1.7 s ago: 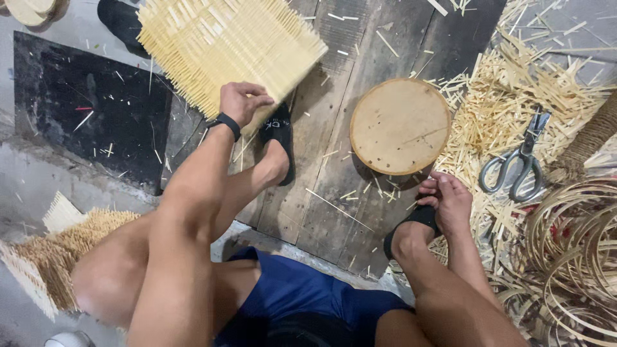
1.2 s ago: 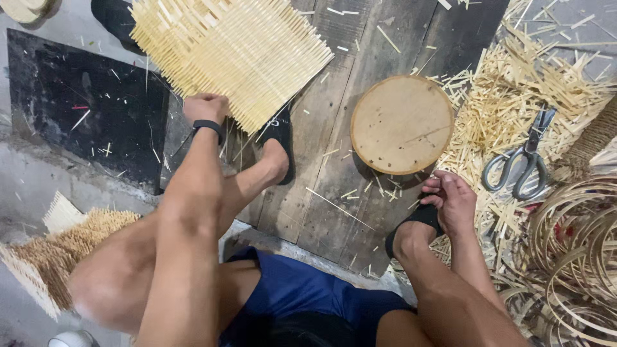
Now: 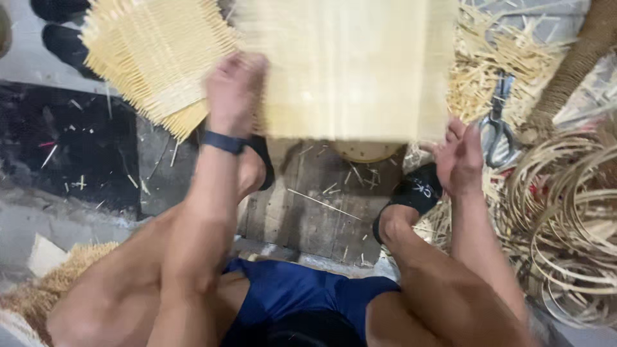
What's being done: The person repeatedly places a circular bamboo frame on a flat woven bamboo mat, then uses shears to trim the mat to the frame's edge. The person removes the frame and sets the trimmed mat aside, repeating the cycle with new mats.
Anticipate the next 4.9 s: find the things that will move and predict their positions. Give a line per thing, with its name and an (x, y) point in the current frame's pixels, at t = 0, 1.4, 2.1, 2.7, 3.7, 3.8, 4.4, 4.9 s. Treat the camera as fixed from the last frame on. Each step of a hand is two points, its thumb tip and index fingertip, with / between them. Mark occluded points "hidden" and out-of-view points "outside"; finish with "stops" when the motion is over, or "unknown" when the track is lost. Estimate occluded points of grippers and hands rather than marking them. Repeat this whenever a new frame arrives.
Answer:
woven bamboo mat: (345, 53) (369, 121) (357, 115) (371, 119) stops
circular bamboo frame: hidden (459, 125) hidden hidden (426, 142) (426, 141) (400, 132) (371, 112)
left hand: (259, 60)/(255, 58) (344, 168)/(372, 142) (334, 176)/(361, 144) (400, 116)/(393, 66) (354, 87)/(348, 115) (353, 86)/(347, 115) (336, 78)/(330, 104) (323, 93)/(320, 82)
right hand: (469, 127)/(441, 122) (411, 142)/(416, 133) (559, 227)/(567, 230) outside/(615, 249) (535, 93)/(549, 130) (535, 94)/(549, 127) (505, 90)/(505, 129) (423, 119)/(432, 110)

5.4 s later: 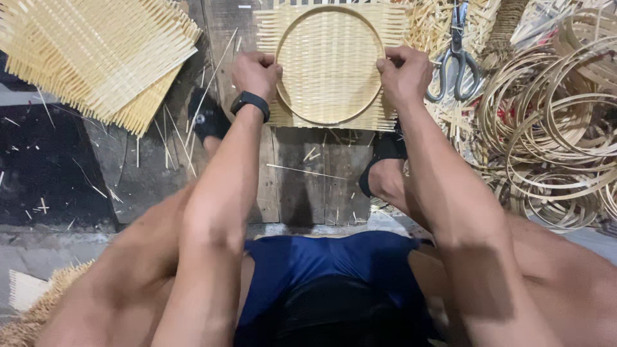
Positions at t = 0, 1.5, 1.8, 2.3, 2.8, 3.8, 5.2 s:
woven bamboo mat: (330, 67) (350, 64) (344, 65) (339, 81) (334, 78) (329, 66) (330, 75)
circular bamboo frame: (330, 66) (343, 73) (340, 74) (339, 80) (334, 78) (325, 74) (326, 77)
large metal shears: (456, 52) (456, 52) (456, 52) (456, 52) (456, 52) (448, 57) (414, 90)
left hand: (278, 67)/(274, 60) (336, 18)/(335, 11) (335, 10)/(336, 9) (336, 15)/(330, 29) (308, 7)/(300, 43) (321, 108)/(300, 79) (345, 105)/(327, 41)
right hand: (381, 64)/(386, 55) (307, 132)/(309, 94) (312, 122)/(314, 89) (347, 22)/(346, 37) outside/(353, 22) (430, 86)/(457, 69) (407, 108)/(424, 105)

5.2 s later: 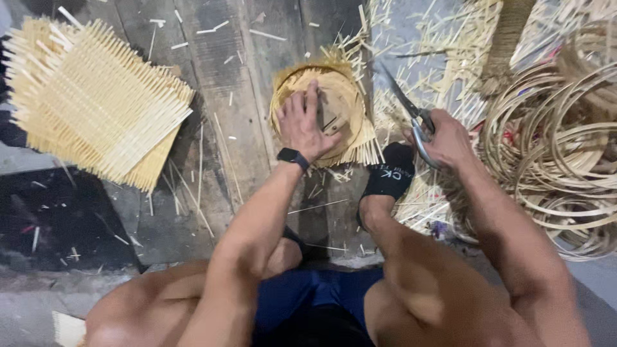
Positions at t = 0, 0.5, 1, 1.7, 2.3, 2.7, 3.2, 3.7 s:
large metal shears: (413, 114) (386, 96) (379, 88) (394, 90) (373, 81) (373, 85) (368, 85) (376, 81)
left hand: (341, 137)/(314, 81) (347, 133)/(315, 82) (334, 146)/(332, 90) (331, 148)/(331, 90) (315, 152)/(343, 102) (340, 138)/(346, 101) (335, 145)/(350, 124) (349, 135)/(317, 87)
right hand: (406, 133)/(425, 126) (388, 112)/(416, 102) (387, 97)/(414, 80) (402, 100)/(423, 93) (391, 91)/(409, 79) (386, 100)/(411, 88) (378, 98)/(400, 81) (389, 92)/(412, 83)

